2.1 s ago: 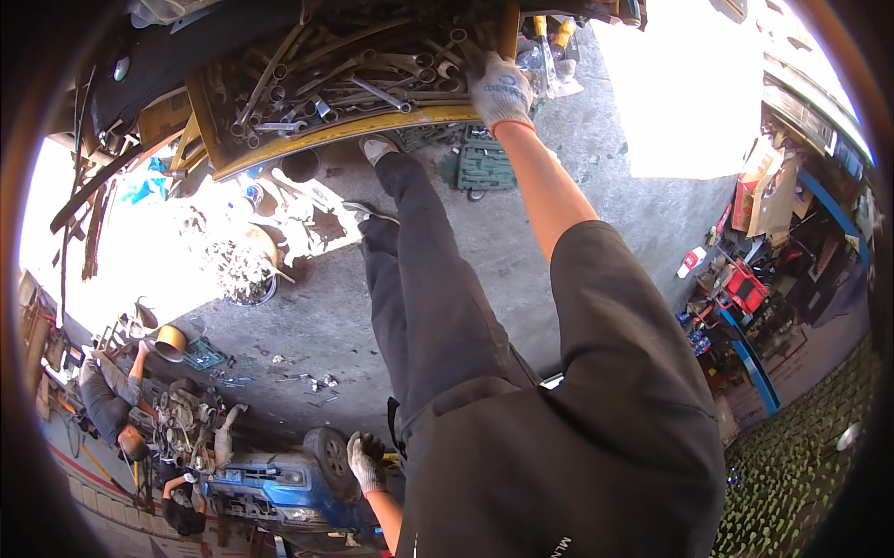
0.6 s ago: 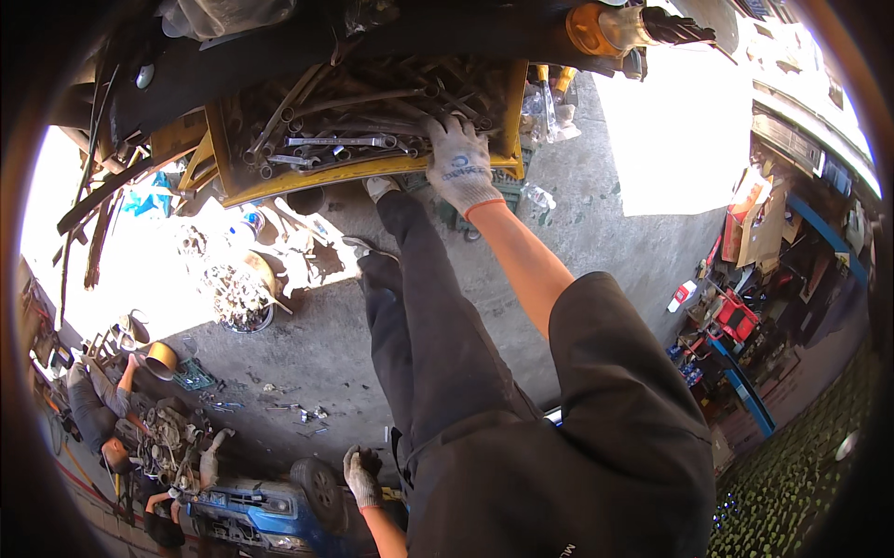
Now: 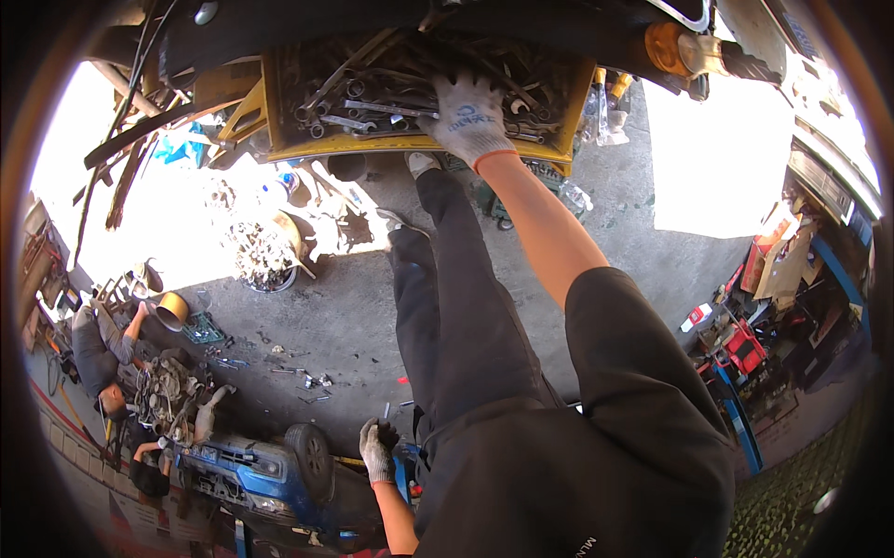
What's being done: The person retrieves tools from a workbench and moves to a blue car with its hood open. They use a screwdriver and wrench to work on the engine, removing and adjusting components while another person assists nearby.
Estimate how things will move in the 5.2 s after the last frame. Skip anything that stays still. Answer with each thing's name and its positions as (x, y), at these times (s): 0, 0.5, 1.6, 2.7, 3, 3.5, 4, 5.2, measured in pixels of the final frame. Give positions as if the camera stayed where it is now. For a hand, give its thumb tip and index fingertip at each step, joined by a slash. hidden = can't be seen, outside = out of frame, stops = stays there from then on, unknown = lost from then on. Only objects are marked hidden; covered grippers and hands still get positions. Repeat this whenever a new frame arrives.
left hand: (372, 426)/(372, 419) (383, 417)/(384, 409) (411, 424)/(414, 417) (425, 407)/(424, 404) (428, 411)/(434, 407) (407, 414)/(411, 411) (353, 452)/(352, 449) (329, 422)/(327, 420)
right hand: (423, 121)/(436, 77) (431, 118)/(434, 63) (493, 77)/(526, 61) (252, 378)/(256, 378) (254, 378)/(253, 377) (246, 420)/(247, 417) (282, 441)/(280, 435) (318, 389)/(316, 387)

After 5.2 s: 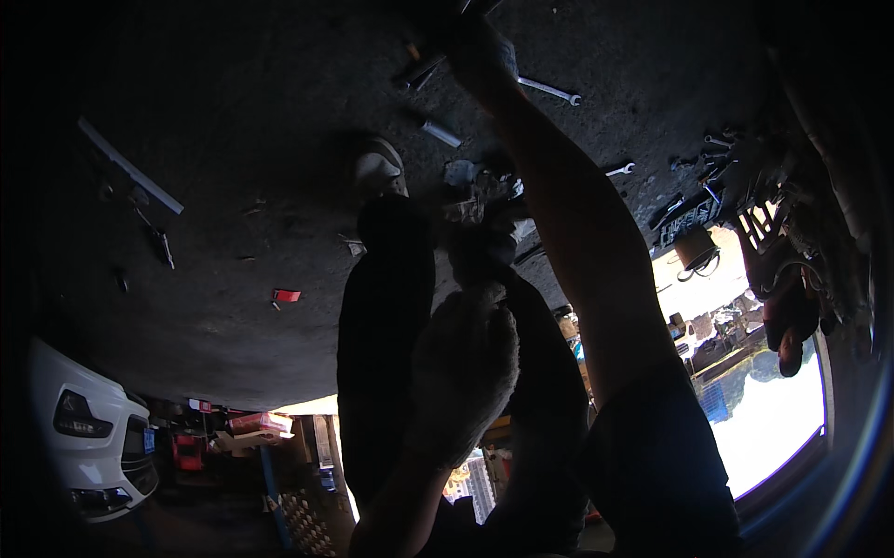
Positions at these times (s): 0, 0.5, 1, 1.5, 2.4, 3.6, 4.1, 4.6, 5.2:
green-handled screwdriver: (454, 49) (544, 129) hidden hidden hidden hidden hidden hidden hidden
left hand: (471, 329)/(475, 300) (465, 311)/(498, 290) (518, 327)/(530, 294) (571, 302)/(569, 290) (395, 428)/(406, 411) unknown
right hand: (450, 40)/(457, 24) (552, 131)/(556, 135) (503, 253)/(497, 240) (549, 198)/(542, 198) (793, 360)/(773, 297) unknown

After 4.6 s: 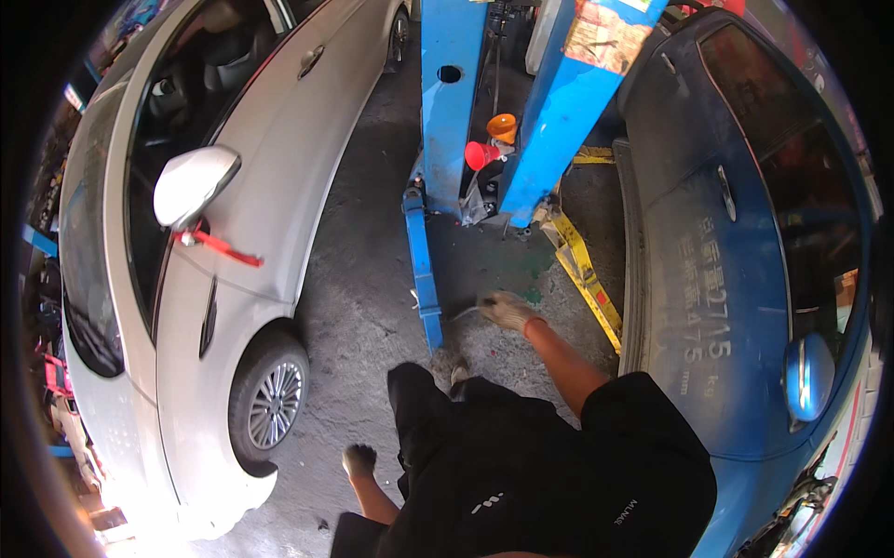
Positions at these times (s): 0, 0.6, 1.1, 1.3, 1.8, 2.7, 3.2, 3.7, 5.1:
rusty combination wrench: hidden hidden hidden hidden (416, 4) hidden hidden (445, 24) hidden
short dark wrench: hidden hidden hidden hidden hidden hidden hidden (488, 66) (490, 92)
left hand: (365, 449)/(364, 452) (345, 137)/(351, 136) (389, 100)/(392, 101) (403, 66)/(405, 70) (421, 33)/(423, 35) (420, 60)/(419, 63) (417, 63)/(415, 65) (435, 43)/(434, 43) (482, 89)/(492, 93)
right hand: (480, 307)/(482, 303) (504, 83)/(511, 88) (516, 126)/(523, 135) (491, 101)/(496, 109) (478, 49)/(482, 56) (469, 42)/(472, 46) (445, 39)/(444, 41) (456, 48)/(453, 49) (412, 34)/(409, 37)

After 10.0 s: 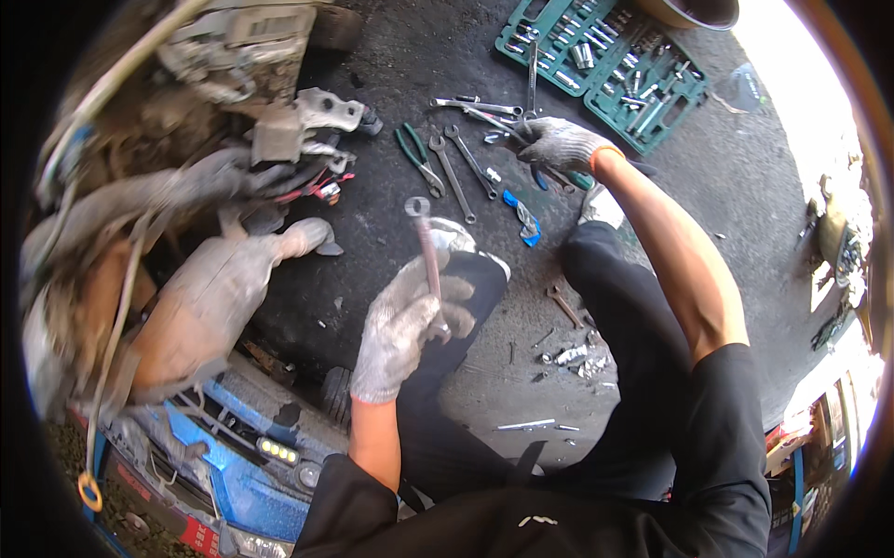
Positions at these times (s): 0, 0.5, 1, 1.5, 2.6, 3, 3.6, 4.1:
rusty combination wrench: (429, 265) (403, 183) (316, 40) outside outside outside outside (424, 11)
green-handled screwdriver: (542, 153) (515, 151) stops
blue-handled pliers: (532, 163) (496, 155) stops
short dark wrench: (553, 173) (519, 169) stops
left hand: (438, 304)/(441, 262) (391, 199)/(375, 171) (331, 279)/(300, 255) (384, 239)/(367, 207) (421, 267)/(402, 229) (421, 275)/(403, 237) (429, 292)/(406, 251) (419, 292)/(399, 248)
right hand: (522, 159)/(518, 153) (426, 189)/(417, 187) (364, 9)/outside unknown

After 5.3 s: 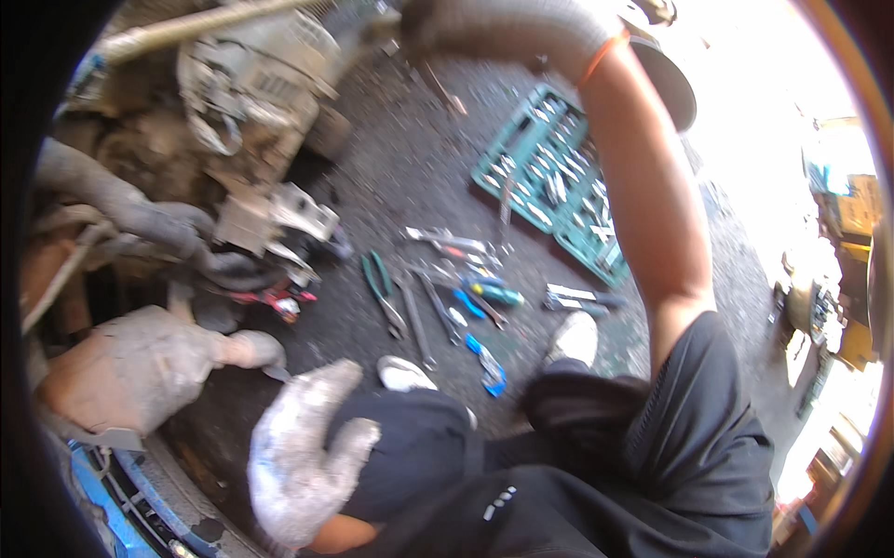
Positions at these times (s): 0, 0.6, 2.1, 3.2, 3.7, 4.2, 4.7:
rusty combination wrench: (437, 84) (429, 144) (414, 131) (430, 182) (428, 175) (409, 169) hidden
left hand: (357, 430)/(349, 374) (376, 414)/(354, 365) (385, 421)/(369, 375) (379, 423)/(365, 368) stops
right hand: (414, 58)/(408, 39) (415, 124)/(424, 113) (371, 87)/(387, 78) (386, 141)/(399, 125) (378, 141)/(396, 126) (366, 150)/(386, 134) (376, 145)/(391, 130)

